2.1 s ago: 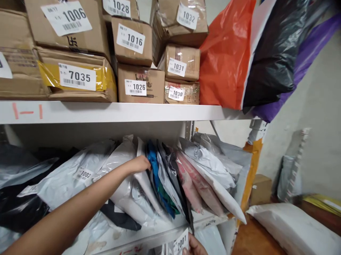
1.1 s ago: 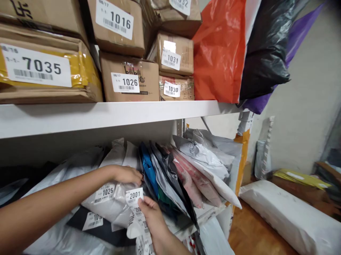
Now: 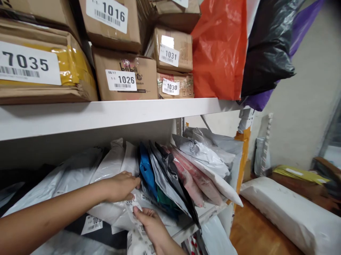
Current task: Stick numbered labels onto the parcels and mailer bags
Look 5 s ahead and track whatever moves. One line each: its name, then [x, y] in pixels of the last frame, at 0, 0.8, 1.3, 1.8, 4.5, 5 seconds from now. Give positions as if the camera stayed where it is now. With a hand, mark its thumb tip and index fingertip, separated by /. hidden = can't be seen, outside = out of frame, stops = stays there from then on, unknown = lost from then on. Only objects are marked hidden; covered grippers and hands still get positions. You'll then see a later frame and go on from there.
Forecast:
strip of numbered labels: [139, 237] [142, 252] [155, 242] [158, 246] [139, 214] [148, 221]
blue mailer bag: [146, 170] [146, 170] [146, 170] [151, 171] [143, 159] [142, 161]
left hand: [131, 197]/[138, 189] [129, 207]/[140, 196] [155, 228]/[154, 223] [137, 179]/[149, 183] [151, 179]/[141, 180] [146, 179]/[144, 179]
right hand: [135, 206]/[133, 220] [144, 242]/[143, 239] [157, 231]/[153, 221] [161, 226]/[152, 225] [148, 178]/[141, 184] [147, 185]/[144, 190]

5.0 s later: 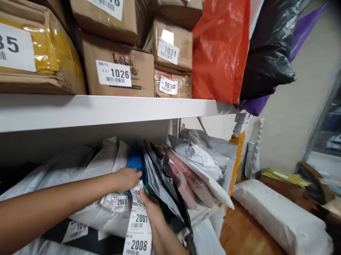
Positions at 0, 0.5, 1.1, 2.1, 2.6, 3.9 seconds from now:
strip of numbered labels: [139, 225] outside outside [153, 231] [145, 229] outside
blue mailer bag: [135, 161] [138, 173] [138, 166] stops
green mailer bag: [152, 193] [152, 193] [152, 193] [150, 191] [164, 199] [162, 197]
light gray mailer bag: [157, 181] [157, 181] [171, 183] [164, 183] stops
left hand: [139, 181]/[137, 180] [147, 181]/[146, 182] [173, 185]/[162, 190] [154, 190]/[155, 192] [151, 193]/[150, 190] [155, 186]/[148, 189]
right hand: [139, 187]/[136, 192] outside [170, 248]/[166, 241] [155, 199]/[150, 200] [153, 196]/[148, 200] [171, 244]/outside

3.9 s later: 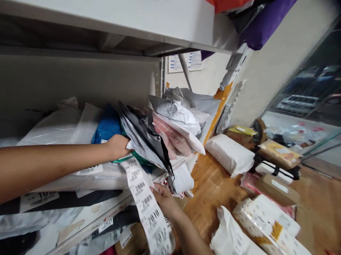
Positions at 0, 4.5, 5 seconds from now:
light gray mailer bag: [141, 145] [152, 152] [150, 149]
left hand: [135, 147]/[128, 151] [143, 141]/[144, 140] unknown

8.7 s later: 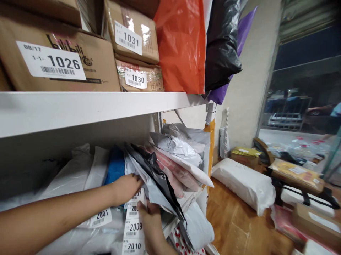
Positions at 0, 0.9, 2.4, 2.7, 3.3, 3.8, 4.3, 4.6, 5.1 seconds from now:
strip of numbered labels: [134, 227] [156, 248] [162, 244] [159, 250] [161, 243] [179, 254] [151, 236] [153, 234] [175, 249]
light gray mailer bag: [147, 186] [139, 184] [145, 186] [148, 189] [147, 191] [157, 198] [142, 182] [142, 163] [142, 163]
label 2010: [133, 247] outside hidden hidden hidden outside [150, 221] [149, 218] [174, 249]
left hand: [140, 187]/[140, 186] [155, 208]/[162, 201] [149, 202]/[152, 195] [156, 207]/[158, 200] [150, 203]/[152, 203] [148, 210]/[153, 211] [148, 197]/[144, 201] [142, 199]/[144, 198] [151, 201]/[150, 202]
right hand: [139, 196]/[137, 206] [157, 239]/[152, 229] [160, 206]/[152, 216] [161, 218]/[153, 224] [162, 224]/[159, 234] [182, 250]/[175, 234] [152, 204]/[154, 218] [153, 213]/[150, 226] [182, 250]/[172, 242]

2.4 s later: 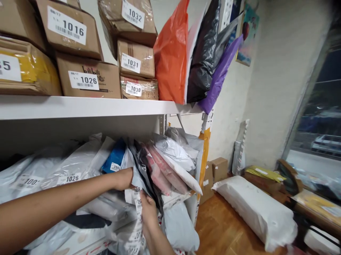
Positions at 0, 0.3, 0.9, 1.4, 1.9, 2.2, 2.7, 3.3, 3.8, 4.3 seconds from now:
strip of numbered labels: [136, 220] [133, 222] [136, 218] [144, 226] [129, 210] [132, 211] [142, 221] [132, 204] [136, 195] [140, 186]
light gray mailer bag: [131, 170] [131, 172] [131, 175] [134, 178] [129, 166] [128, 153] stops
black mailer bag: [145, 174] [145, 174] [145, 174] [145, 174] [145, 174] [145, 174] [145, 174] [145, 174] [145, 174] [137, 158]
label 2010: hidden hidden hidden [143, 235] [130, 199] [131, 197] [141, 221] [133, 179] [135, 181] hidden
label 2012: hidden hidden hidden hidden hidden hidden hidden [133, 191] [137, 180] [140, 171]
left hand: [135, 187]/[139, 183] [139, 191]/[143, 187] [136, 188]/[138, 189] [131, 191]/[135, 192] [134, 182]/[132, 185] [131, 183]/[133, 183] [134, 184]/[134, 185] [135, 175]/[134, 178] [133, 176]/[133, 173] [131, 171]/[129, 178]
right hand: [141, 190]/[135, 198] [139, 199]/[135, 204] [138, 203]/[137, 212] [145, 222]/[146, 214] [134, 186]/[135, 199] [134, 193]/[131, 204] [145, 222]/[143, 218] [138, 178]/[137, 189] unknown

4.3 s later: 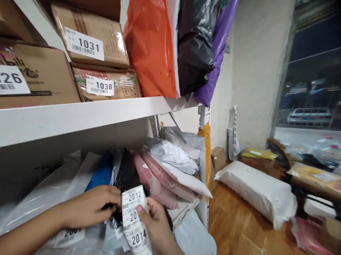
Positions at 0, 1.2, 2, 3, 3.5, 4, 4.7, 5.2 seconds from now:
strip of numbered labels: [136, 221] [130, 241] [151, 241] [166, 205] [171, 194] [167, 220] [156, 210] [159, 217]
black mailer bag: [127, 181] [131, 187] [133, 193] [122, 186] [122, 183] [127, 176] stops
pink mailer bag: [152, 184] [152, 184] [152, 184] [152, 184] [152, 184] [156, 181] [144, 172] [151, 182]
label 2012: [134, 197] [127, 205] [127, 211] hidden hidden hidden [133, 201] [133, 201]
label 2013: [132, 217] [127, 223] hidden hidden [168, 184] [163, 185] [155, 187] [154, 186]
left hand: [120, 201]/[119, 210] [129, 195]/[124, 203] [128, 196]/[127, 190] [115, 218]/[127, 200] [115, 212]/[129, 199] [154, 201]/[160, 207] [155, 179]/[156, 180] [154, 180]/[155, 179]
right hand: [139, 209]/[134, 209] [130, 208]/[128, 220] [157, 242]/[158, 251] unknown

